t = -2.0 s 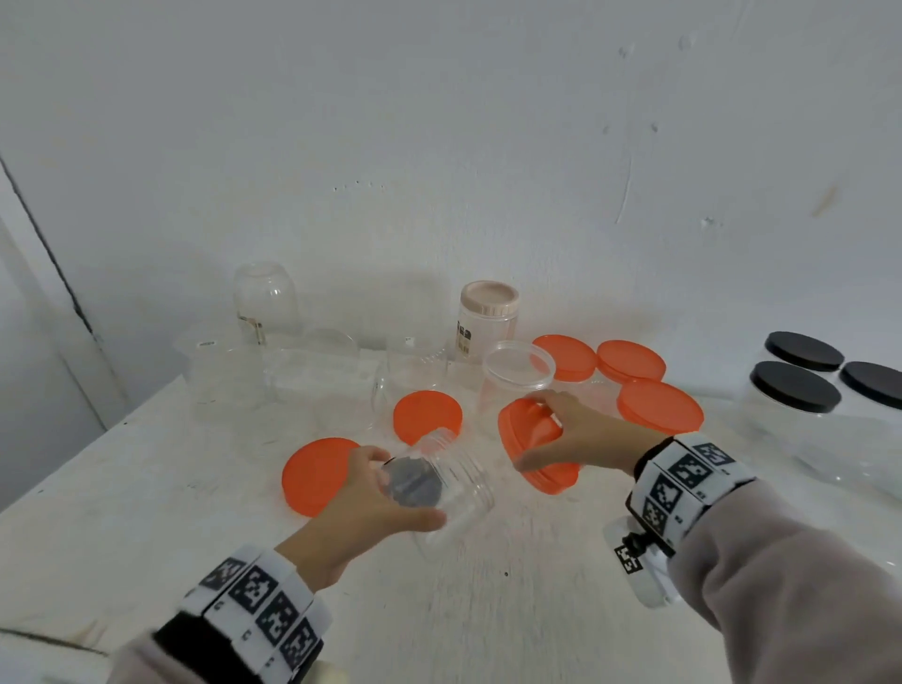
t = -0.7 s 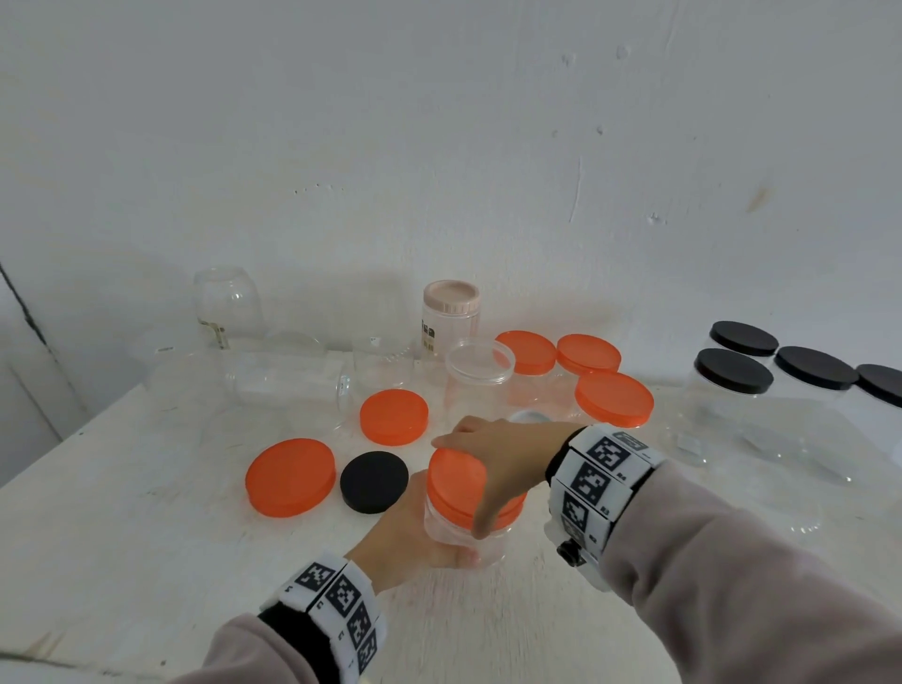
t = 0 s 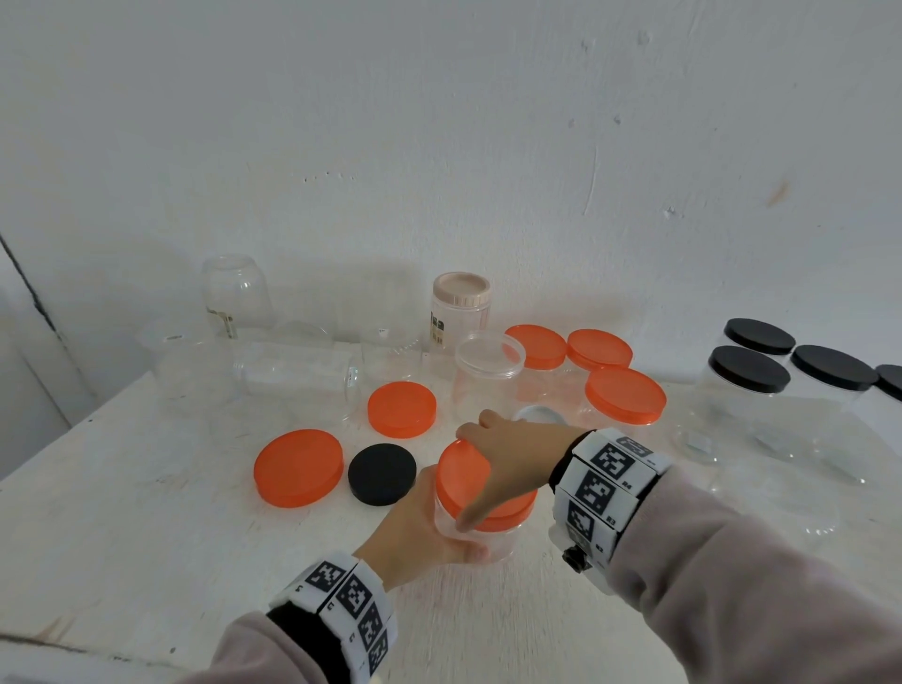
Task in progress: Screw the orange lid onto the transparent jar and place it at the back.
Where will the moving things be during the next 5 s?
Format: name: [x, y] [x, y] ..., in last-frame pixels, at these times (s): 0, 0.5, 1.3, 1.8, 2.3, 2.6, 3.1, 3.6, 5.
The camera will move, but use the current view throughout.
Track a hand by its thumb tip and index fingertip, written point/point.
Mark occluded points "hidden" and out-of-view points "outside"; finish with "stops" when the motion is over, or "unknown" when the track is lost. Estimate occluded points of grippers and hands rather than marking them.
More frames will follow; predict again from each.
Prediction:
right hand: [454, 532]/[456, 442] [472, 544]/[440, 439] [441, 511]/[452, 439] [449, 519]/[439, 442] [463, 528]/[429, 451] [465, 537]/[430, 440] [459, 533]/[445, 436] [436, 512]/[461, 441] [472, 539]/[435, 443]

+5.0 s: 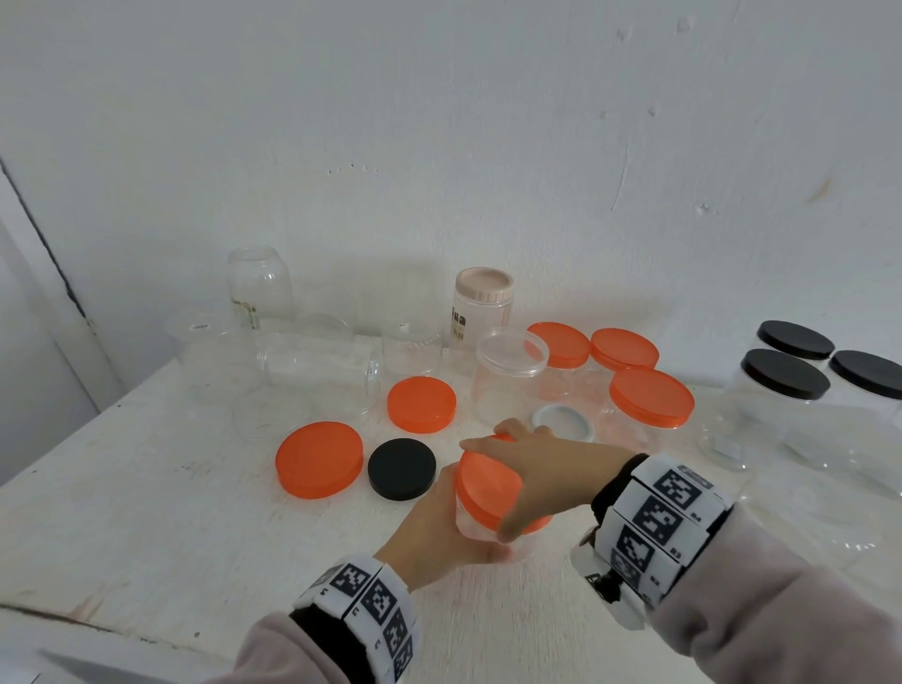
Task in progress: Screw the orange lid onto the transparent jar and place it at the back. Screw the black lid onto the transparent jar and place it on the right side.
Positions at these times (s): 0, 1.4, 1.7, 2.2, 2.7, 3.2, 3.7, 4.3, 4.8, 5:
orange screw lid: [503, 487] [503, 477] [503, 476] [505, 476] [505, 480] [503, 480] [495, 436] [509, 422] stops
short wide transparent jar: [499, 530] [492, 523] [489, 521] [486, 526] [494, 523] [494, 524] [487, 477] [497, 465] stops
tall transparent jar: [318, 367] [318, 367] [318, 367] [318, 367] [325, 366] [321, 369] [345, 339] [428, 356] [520, 437] [530, 450]
left hand: [519, 553]/[482, 459] [526, 548]/[478, 450] [532, 545]/[478, 448] [512, 551]/[480, 459] [365, 389]/[383, 329] [340, 389]/[366, 328] [361, 386]/[330, 295] [433, 407]/[384, 305] [493, 445]/[479, 410] [502, 464]/[488, 443]
right hand: [495, 540]/[458, 440] [471, 517]/[480, 435] [471, 515]/[481, 434] [476, 533]/[476, 438] [475, 533]/[478, 438] [476, 542]/[476, 441] [463, 476]/[487, 398] [521, 456]/[561, 384] [636, 503]/[657, 449] [631, 523]/[648, 467]

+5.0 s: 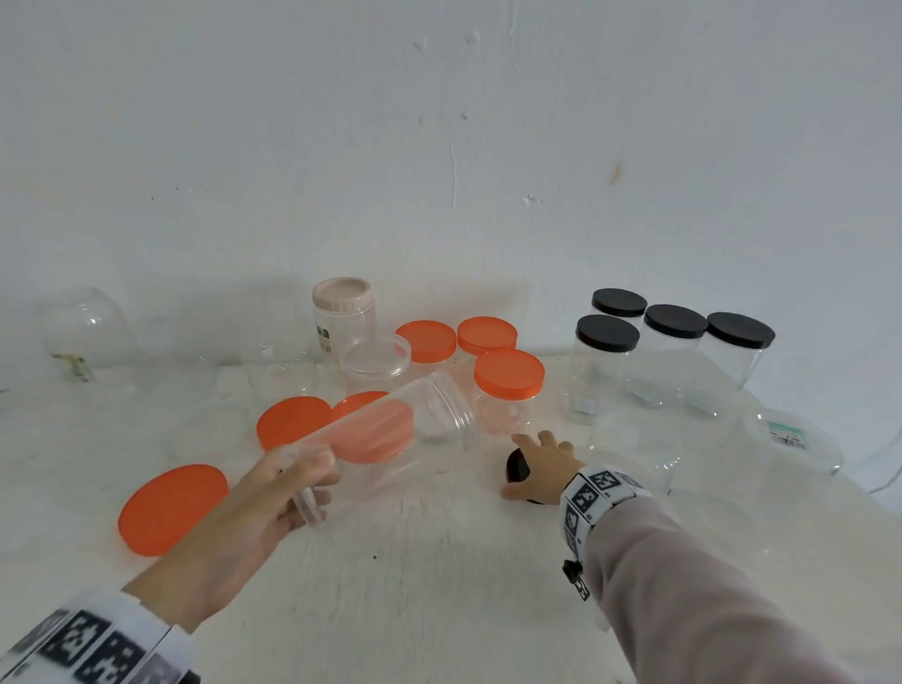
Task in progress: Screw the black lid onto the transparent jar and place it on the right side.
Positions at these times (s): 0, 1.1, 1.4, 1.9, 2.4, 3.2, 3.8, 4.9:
tall transparent jar: [378, 447] [431, 466] [432, 489] [430, 500] stops
black screw lid: [533, 472] [522, 403] [476, 410] [437, 436] [433, 442] stops
left hand: [327, 468]/[335, 450] [440, 543]/[414, 463] [450, 563]/[420, 455] [465, 504]/[422, 420] stops
right hand: [501, 492]/[514, 437] [498, 411]/[493, 377] [459, 438]/[434, 371] [436, 470]/[389, 401] [437, 478]/[380, 423] [405, 479]/[404, 421] [395, 475]/[424, 423] [394, 479]/[419, 430]

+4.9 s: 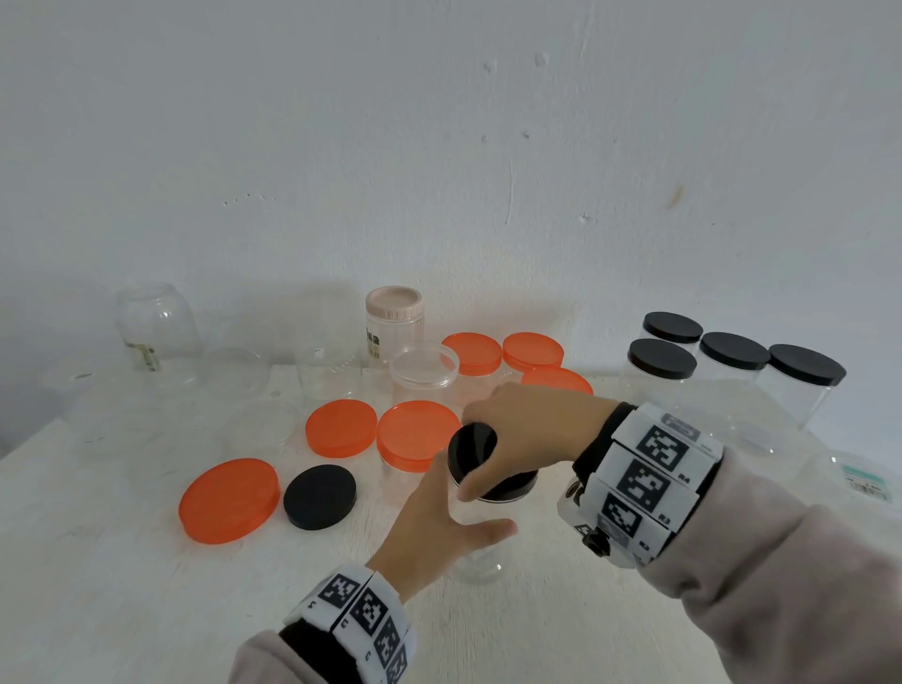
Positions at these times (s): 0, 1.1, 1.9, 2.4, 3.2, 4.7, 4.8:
right hand: [453, 493]/[475, 445] [480, 505]/[443, 437] [449, 492]/[467, 436] [449, 493]/[462, 436] [463, 505]/[455, 432] [470, 506]/[442, 429] [465, 504]/[443, 425]

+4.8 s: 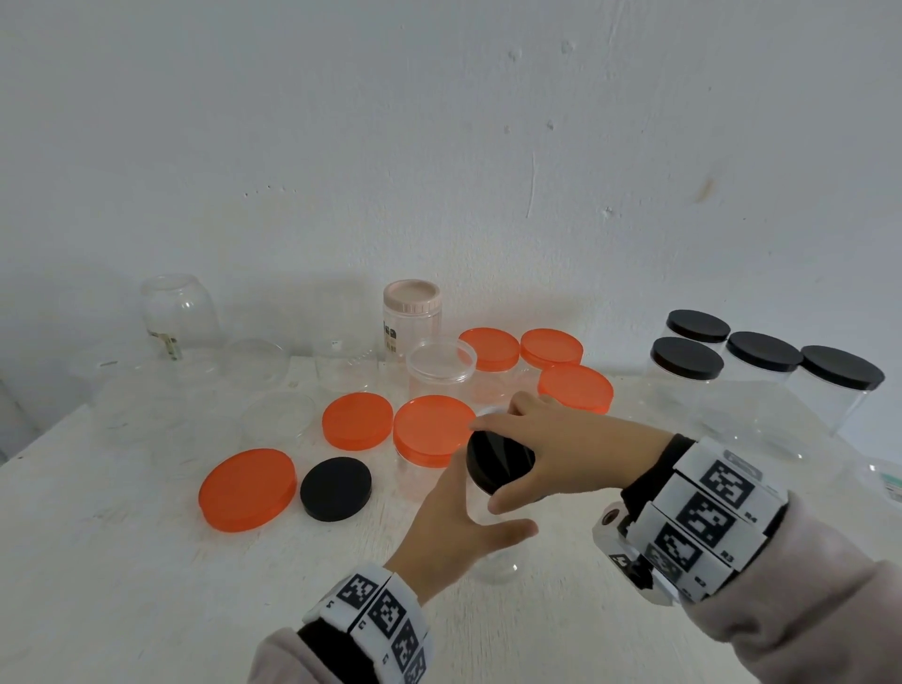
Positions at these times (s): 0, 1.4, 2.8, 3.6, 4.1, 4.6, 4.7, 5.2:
tall transparent jar: [500, 519] [584, 511] [768, 433] [785, 429] stops
black screw lid: [509, 465] [595, 480] [780, 390] [796, 381] stops
tall transparent jar: [865, 518] [865, 518] [865, 518] [865, 518] [865, 518] [893, 583] [851, 577] [659, 471]
black screw lid: [335, 488] [350, 485] [355, 486] [354, 489] [352, 484] [348, 462] [351, 458] [358, 427]
left hand: [541, 523]/[502, 438] [359, 487]/[337, 454] [365, 491]/[333, 444] [363, 491]/[329, 446] [362, 507]/[333, 460] [370, 487]/[336, 446] [370, 483]/[334, 435] [372, 426]/[341, 393]
right hand: [483, 502]/[461, 420] [556, 522]/[552, 423] [732, 403]/[794, 379] [748, 414]/[775, 400] [813, 495]/[833, 450] [811, 559]/[779, 487] [776, 554]/[743, 483] [664, 434]/[664, 434]

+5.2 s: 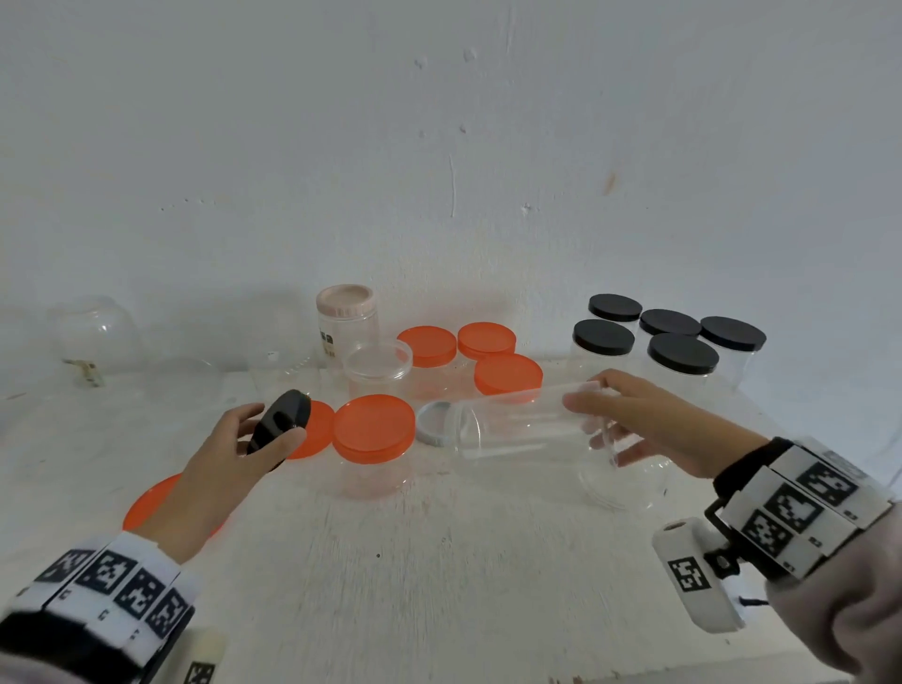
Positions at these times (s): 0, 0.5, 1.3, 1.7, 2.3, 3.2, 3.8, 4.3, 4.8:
tall transparent jar: [533, 430] [519, 429] [454, 461] [460, 471] [467, 485] [462, 487] stops
black screw lid: [279, 429] [327, 414] [398, 400] [416, 396] [463, 414] [464, 430] stops
left hand: [299, 428]/[269, 400] [340, 405]/[321, 381] [416, 392]/[389, 362] [444, 393]/[408, 359] [489, 445]/[460, 371] [482, 494]/[456, 409] [481, 492]/[451, 412] [481, 492]/[451, 408] [482, 493]/[454, 416]
right hand: [563, 404]/[572, 405] [547, 444]/[538, 462] [453, 523]/[470, 463] [461, 540]/[470, 459] [453, 502]/[460, 411] [471, 476]/[446, 383] [467, 474]/[416, 416] [479, 474]/[416, 422] [452, 471]/[425, 415]

